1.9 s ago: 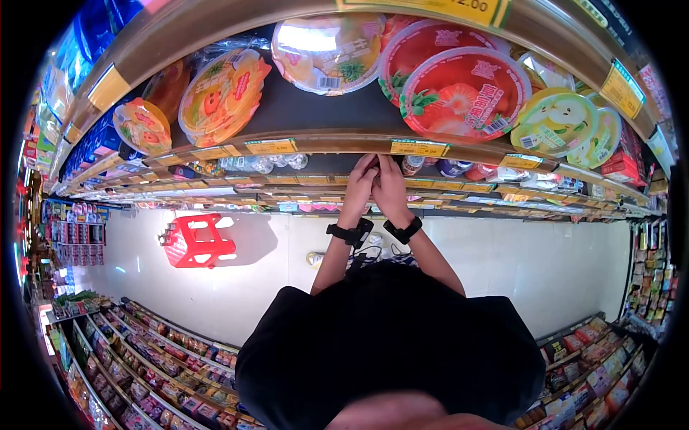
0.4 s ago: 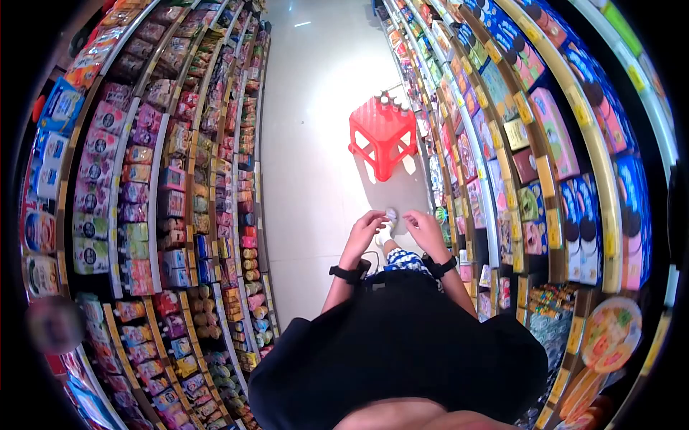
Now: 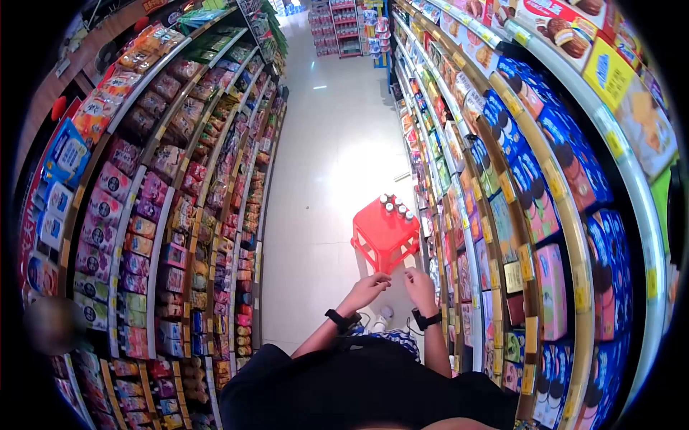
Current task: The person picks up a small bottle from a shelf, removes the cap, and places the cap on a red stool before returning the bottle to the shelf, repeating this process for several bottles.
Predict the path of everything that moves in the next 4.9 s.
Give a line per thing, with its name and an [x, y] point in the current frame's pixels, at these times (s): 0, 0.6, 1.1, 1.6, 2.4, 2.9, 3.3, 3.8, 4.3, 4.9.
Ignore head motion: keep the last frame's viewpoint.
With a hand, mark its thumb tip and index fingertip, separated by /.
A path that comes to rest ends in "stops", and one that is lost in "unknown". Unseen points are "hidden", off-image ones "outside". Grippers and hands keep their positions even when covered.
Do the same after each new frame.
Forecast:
small white-capped bottle: [389, 209] [389, 209] [389, 208] [377, 228] [403, 371] outside outside outside hidden hidden
left hand: [385, 283]/[388, 279] [379, 217]/[383, 220] [389, 201]/[389, 206] [377, 223]/[377, 225] [402, 369]/[400, 366] outside outside outside outside outside
right hand: [405, 277]/[405, 272] [398, 226]/[399, 222] [385, 206]/[391, 201] [377, 223]/[383, 219] [403, 377]/[408, 378] outside outside outside outside outside

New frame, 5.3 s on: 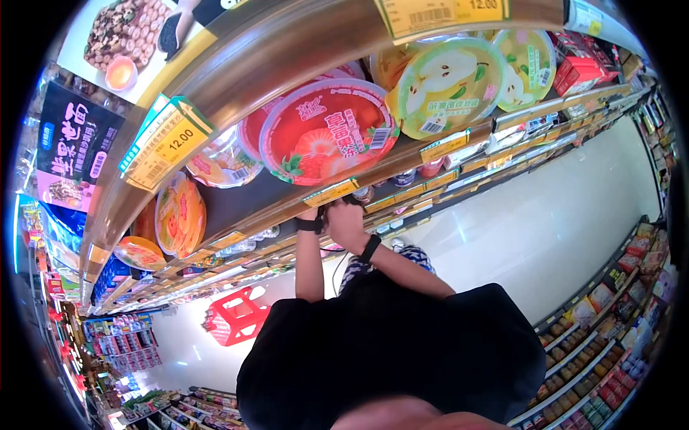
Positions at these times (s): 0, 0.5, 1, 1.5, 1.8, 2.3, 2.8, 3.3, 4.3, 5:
small white-capped bottle: [205, 330] [205, 330] [205, 330] [205, 330] [205, 330] [205, 330] [205, 330] [204, 330] [240, 363] [275, 361]
left hand: [327, 183]/[319, 178] [331, 187]/[330, 187] [284, 288]/[282, 277] [237, 346]/[236, 342] [221, 351]/[220, 348] [193, 346]/[194, 345] [202, 342]/[205, 341] [201, 331]/[202, 330] [238, 363]/[238, 358] [273, 366]/[273, 356]
right hand: [330, 220]/[332, 209] [326, 214]/[329, 208] [297, 268]/[292, 262] [247, 333]/[246, 331] [226, 337]/[224, 335] [198, 322]/[199, 321] [202, 334]/[204, 332] [204, 333]/[203, 328] [235, 370]/[234, 364] [268, 367]/[274, 365]

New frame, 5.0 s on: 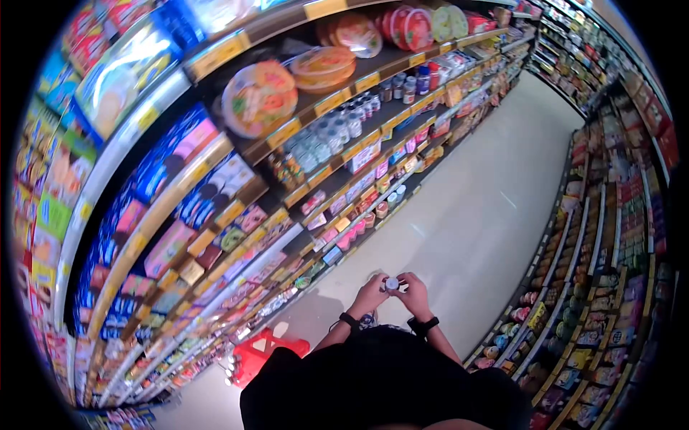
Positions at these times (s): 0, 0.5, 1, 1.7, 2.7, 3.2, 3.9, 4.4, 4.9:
small white-capped bottle: [392, 285] [419, 186] [411, 112] [398, 104] hidden hidden hidden hidden hidden
left hand: [392, 293]/[387, 277] [415, 198]/[410, 183] [414, 120]/[405, 111] [395, 101]/[388, 99] [390, 91]/[391, 95] [380, 97]/[381, 100] [395, 90]/[389, 96] [418, 150]/[410, 153] [393, 218]/[386, 224]
right hand: [391, 291]/[397, 280] [415, 188]/[427, 182] [421, 122]/[422, 106] [407, 108]/[401, 95] [403, 107]/[395, 97] [396, 107]/[392, 103] [407, 110]/[401, 101] [421, 161]/[415, 162] [397, 227]/[392, 228]

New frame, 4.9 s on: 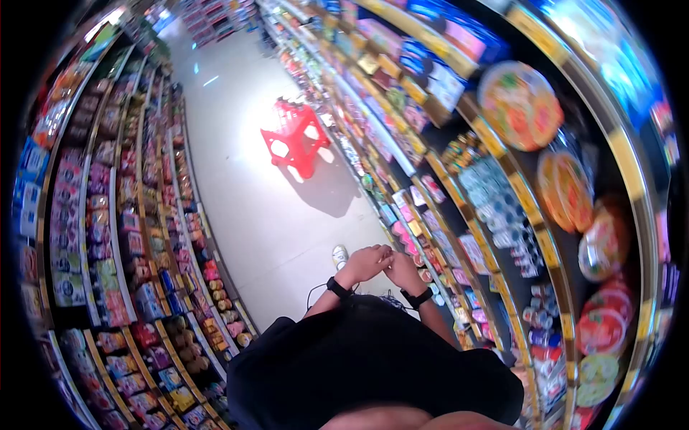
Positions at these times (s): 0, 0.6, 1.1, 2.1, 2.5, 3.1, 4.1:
small white-capped bottle: hidden [296, 101] [296, 101] [297, 100] [297, 101] [299, 123] [354, 229]
left hand: [391, 259]/[389, 251] [299, 179]/[298, 176] [283, 108]/[283, 108] [295, 95]/[297, 102] [299, 100]/[300, 106] [301, 122]/[303, 125] [344, 230]/[360, 233]
right hand: [382, 263]/[383, 258] [323, 181]/[321, 180] [308, 117]/[306, 117] [298, 100]/[302, 97] [294, 99]/[297, 100] [294, 118]/[301, 117] [84, 187]/[46, 169]

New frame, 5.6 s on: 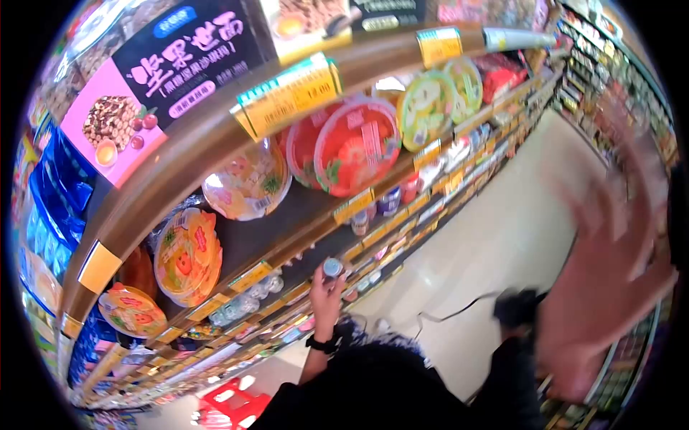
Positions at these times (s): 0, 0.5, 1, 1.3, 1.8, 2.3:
left hand: [343, 278]/[329, 261] [341, 240]/[335, 238] [338, 242]/[335, 243] [342, 261]/[325, 253] [335, 331]/[327, 324] outside
right hand: [541, 301]/[582, 246] [349, 259]/[347, 237] [345, 263]/[341, 244] [351, 265]/[338, 245] [339, 320]/[331, 320] [290, 427]/[287, 428]

